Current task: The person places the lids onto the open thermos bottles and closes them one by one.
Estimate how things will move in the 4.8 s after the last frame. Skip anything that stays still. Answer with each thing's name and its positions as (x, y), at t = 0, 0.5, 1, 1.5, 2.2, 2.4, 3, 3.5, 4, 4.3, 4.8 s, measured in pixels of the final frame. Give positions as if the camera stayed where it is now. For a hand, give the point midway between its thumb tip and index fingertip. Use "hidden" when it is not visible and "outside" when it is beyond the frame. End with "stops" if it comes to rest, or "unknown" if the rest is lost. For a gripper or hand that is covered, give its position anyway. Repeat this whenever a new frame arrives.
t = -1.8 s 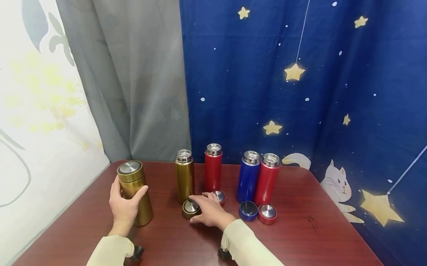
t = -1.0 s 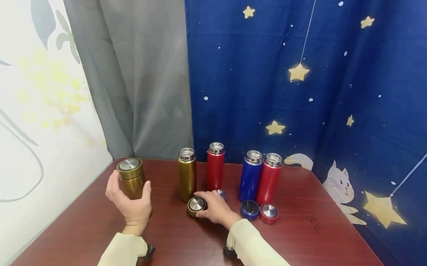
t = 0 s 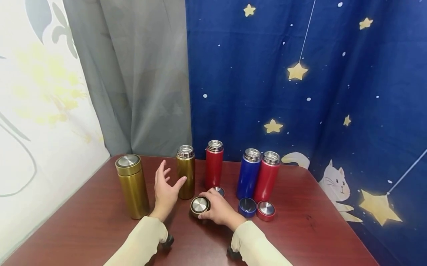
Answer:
gold thermos bottle: (186, 174) (186, 173) (186, 173) (187, 176) (189, 178) (189, 178) (190, 179) (193, 181) (194, 183) stops
gold thermos lid: (200, 206) (203, 208) (204, 200) (206, 190) (206, 181) (206, 180) (206, 171) (208, 164) (206, 161) (206, 160) (203, 156)
left hand: (171, 169) (179, 170) (181, 171) (181, 174) (183, 176) (183, 176) (185, 177) (188, 179) stops
right hand: (195, 207) (198, 209) (199, 201) (201, 191) (202, 181) (202, 180) (204, 171) (206, 165) (204, 162) (203, 160) (197, 155)

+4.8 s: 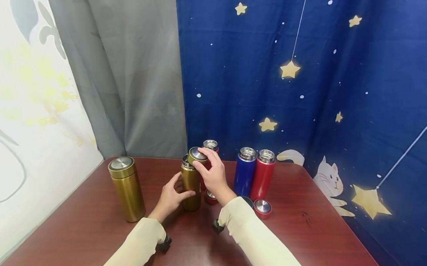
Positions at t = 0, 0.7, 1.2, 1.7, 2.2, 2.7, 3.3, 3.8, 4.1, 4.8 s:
gold thermos lid: (198, 156) (190, 159) stops
right hand: (191, 156) (184, 159) (184, 159) (182, 160) (182, 161) (186, 160) (185, 161) (182, 160) (186, 159) (188, 159)

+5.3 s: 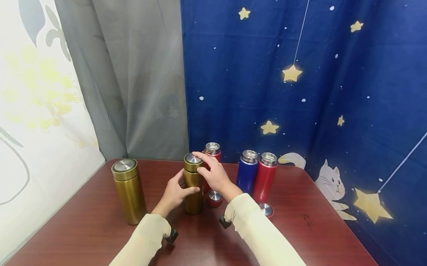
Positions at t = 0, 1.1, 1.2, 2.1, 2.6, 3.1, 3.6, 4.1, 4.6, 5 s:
right hand: (192, 161) (190, 162) (189, 162) (187, 163) (186, 161) (187, 162) (185, 162) stops

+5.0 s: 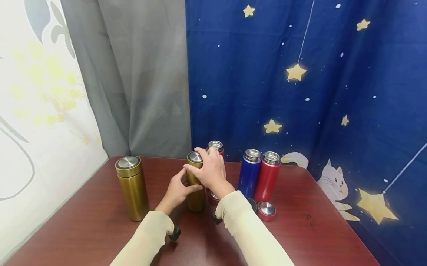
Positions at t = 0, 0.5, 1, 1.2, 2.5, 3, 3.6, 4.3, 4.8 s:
right hand: (186, 158) (190, 159) (190, 160) (190, 161) (200, 160) (197, 160) (193, 162) (196, 160) (193, 162)

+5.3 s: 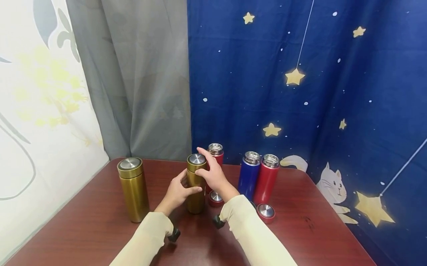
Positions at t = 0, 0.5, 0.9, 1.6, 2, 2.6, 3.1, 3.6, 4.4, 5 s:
gold thermos bottle: (196, 187) (197, 188) (198, 189) (198, 190) (197, 189) (198, 189) (197, 188) (194, 186) (186, 183) (181, 180)
gold thermos lid: (196, 162) (197, 163) (199, 164) (198, 164) (198, 164) (199, 164) (198, 163) (194, 161) (185, 158) (179, 156)
left hand: (193, 177) (194, 179) (196, 182) (196, 180) (196, 180) (195, 179) (195, 178) (191, 176) (184, 174) (177, 171)
right hand: (193, 159) (192, 163) (192, 163) (190, 163) (189, 164) (192, 164) (206, 168) (207, 177) (206, 190) (206, 197)

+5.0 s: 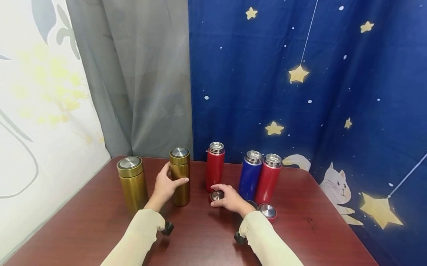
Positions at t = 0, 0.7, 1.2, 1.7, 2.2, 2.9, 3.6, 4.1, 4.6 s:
gold thermos lid: (179, 155) (172, 153) stops
red thermos lid: (217, 197) (217, 199) (216, 201) (215, 201) (216, 196) (220, 192) (225, 189) (227, 189) (228, 185)
left hand: (177, 170) (170, 168) (167, 168) (169, 175) (186, 176) (196, 177) (204, 177) (208, 175) (208, 175)
right hand: (207, 197) (209, 199) (211, 203) (208, 203) (208, 197) (212, 192) (216, 187) (218, 186) (220, 182)

